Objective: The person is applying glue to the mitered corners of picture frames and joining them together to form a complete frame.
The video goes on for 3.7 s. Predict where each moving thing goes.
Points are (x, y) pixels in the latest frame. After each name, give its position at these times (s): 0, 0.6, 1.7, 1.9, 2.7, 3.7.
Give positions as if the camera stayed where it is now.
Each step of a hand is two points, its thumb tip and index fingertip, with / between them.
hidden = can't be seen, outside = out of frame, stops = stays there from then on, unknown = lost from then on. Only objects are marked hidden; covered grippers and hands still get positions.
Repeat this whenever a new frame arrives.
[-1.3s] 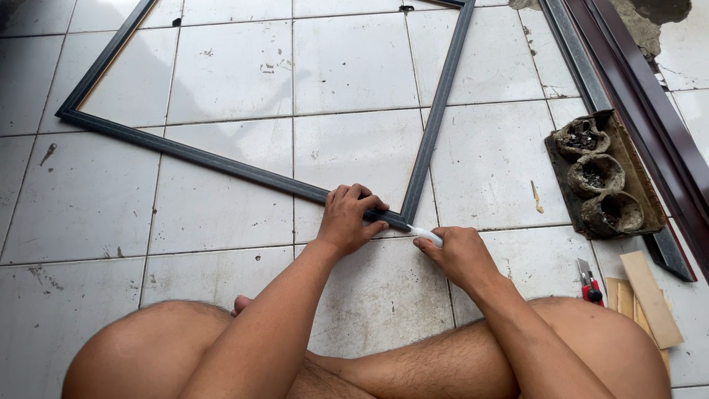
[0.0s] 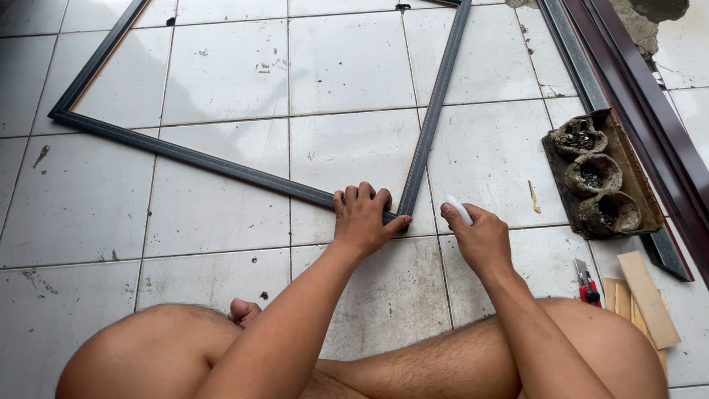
dark grey picture frame: (264, 68) (263, 66) (263, 69) (265, 69) (259, 87) (294, 65)
small white glue bottle: (460, 211) (465, 203) (489, 200) stops
left hand: (407, 218)/(387, 211) (420, 217)/(397, 180) (386, 234)/(386, 220) (387, 234)/(385, 222) (382, 216)/(391, 181) (388, 232)/(389, 219)
right hand: (448, 206)/(451, 215) (455, 192)/(453, 204) (425, 222)/(418, 215) (426, 232)/(415, 217) (447, 209)/(438, 208) (414, 219)/(416, 234)

